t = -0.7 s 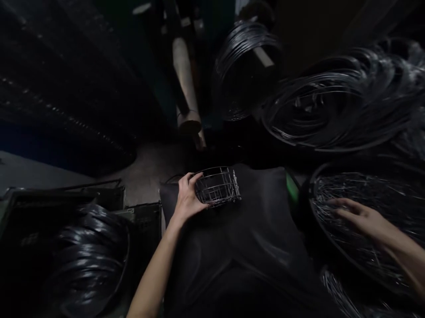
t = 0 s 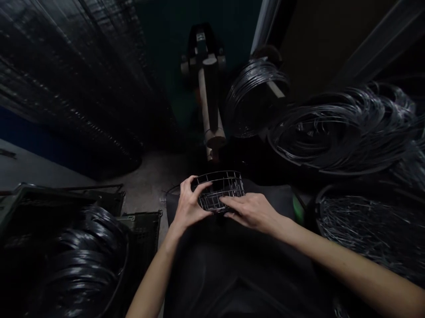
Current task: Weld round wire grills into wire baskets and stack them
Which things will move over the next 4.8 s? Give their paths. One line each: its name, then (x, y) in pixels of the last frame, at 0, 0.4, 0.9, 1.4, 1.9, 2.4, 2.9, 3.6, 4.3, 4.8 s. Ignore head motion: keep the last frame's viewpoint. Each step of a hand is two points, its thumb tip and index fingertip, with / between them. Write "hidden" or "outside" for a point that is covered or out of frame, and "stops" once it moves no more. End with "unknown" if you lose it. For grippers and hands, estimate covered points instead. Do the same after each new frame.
round wire basket: (218, 192) (218, 180) (217, 176) (217, 181) (213, 172) (210, 171) (209, 166) (206, 184) (219, 182) (217, 178)
left hand: (215, 209)/(211, 184) (213, 197)/(208, 173) (212, 191)/(207, 166) (213, 186)/(206, 161) (210, 174)/(202, 151) (208, 168)/(200, 147) (199, 183)/(179, 156) (201, 202)/(191, 180) (217, 197)/(212, 172) (216, 195)/(210, 170)
right hand: (228, 210)/(220, 201) (227, 193)/(220, 193) (225, 186)/(218, 184) (223, 178)/(216, 175) (222, 164)/(224, 164) (222, 158)/(221, 158) (273, 209)/(268, 210) (213, 206)/(216, 208) (230, 193)/(221, 189) (227, 190)/(218, 188)

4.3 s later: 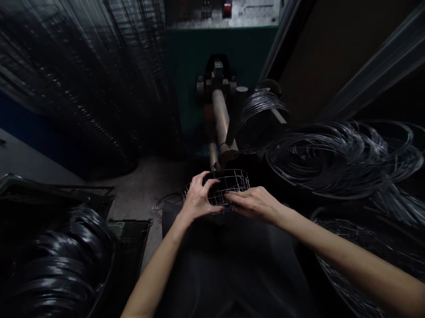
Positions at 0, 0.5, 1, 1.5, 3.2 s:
round wire basket: (224, 192) (223, 189) (217, 193) (214, 187) (215, 170)
left hand: (221, 207)/(219, 182) (221, 205)/(216, 179) (220, 200)/(215, 176) (217, 186)/(208, 161) (209, 170)/(211, 172)
right hand: (234, 204)/(225, 200) (233, 200)/(223, 198) (230, 195)/(223, 191) (228, 182)/(224, 178) (228, 144)/(225, 146)

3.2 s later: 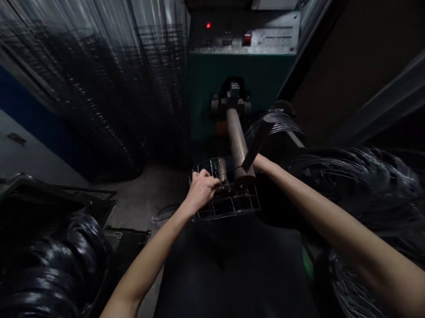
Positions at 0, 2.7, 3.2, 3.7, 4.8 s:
round wire basket: (224, 188) hidden (233, 276) (243, 295) (239, 277)
round wire grill with parallel bars: hidden hidden hidden (293, 278) (240, 276)
right hand: (239, 161)/(237, 163) (308, 157)/(299, 157) (304, 129)/(298, 133) (339, 237)/(321, 224) (282, 267)/(272, 250)

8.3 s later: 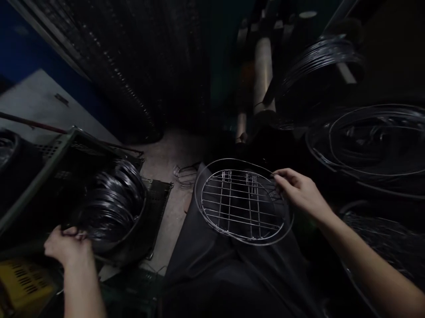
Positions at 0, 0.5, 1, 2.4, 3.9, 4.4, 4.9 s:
round wire basket: (240, 205) (240, 205) (239, 206) (240, 210) hidden (213, 199) (240, 184)
round wire grill with parallel bars: (242, 207) (242, 207) (239, 204) (241, 207) hidden (236, 197) hidden
thin wire ring: (244, 201) (225, 193) (240, 207) (241, 207) hidden hidden hidden
left hand: (62, 220)/(70, 217) (165, 168)/(171, 166) (212, 174)/(216, 172) (202, 187)/(202, 180) unknown
right hand: (278, 177)/(276, 179) (290, 176)/(264, 170) (276, 185)/(270, 182) (281, 205)/(278, 198) (382, 237)/(379, 236) (401, 219)/(398, 221) (352, 221)/(347, 220)

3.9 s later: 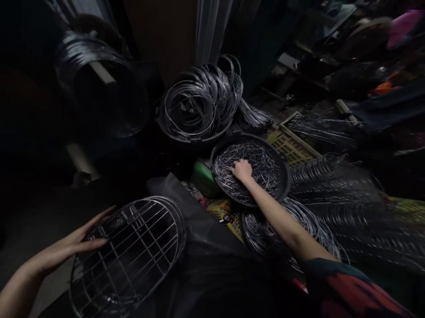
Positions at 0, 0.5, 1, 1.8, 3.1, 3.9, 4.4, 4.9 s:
round wire basket: hidden (125, 263) (136, 220) (115, 217) (93, 209) (71, 210) (70, 207) (84, 193)
right hand: (233, 166)/(232, 166) (230, 151)/(231, 152) (206, 188)/(208, 184) (114, 238)/(106, 234) (96, 220)/(86, 216) (89, 193)/(90, 193) (82, 189)/(86, 189) (160, 199)/(165, 205)

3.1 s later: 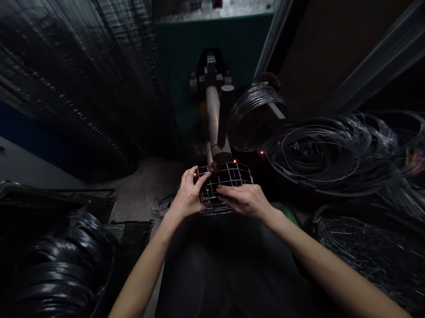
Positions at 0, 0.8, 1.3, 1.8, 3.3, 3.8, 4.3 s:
round wire basket: (224, 187) (213, 179) (213, 177) (215, 173) (222, 191) (222, 194) (215, 186)
left hand: (206, 199)/(210, 172) (203, 186)/(205, 159) (203, 182)/(206, 156) (201, 189)/(177, 162) (213, 208)/(210, 180) (213, 207)/(209, 177) (210, 193)/(207, 166)
right hand: (222, 195)/(217, 189) (227, 176)/(223, 176) (224, 171)/(222, 172) (271, 215)/(265, 223) (225, 202)/(217, 196) (224, 200)/(217, 194) (225, 185)/(219, 181)

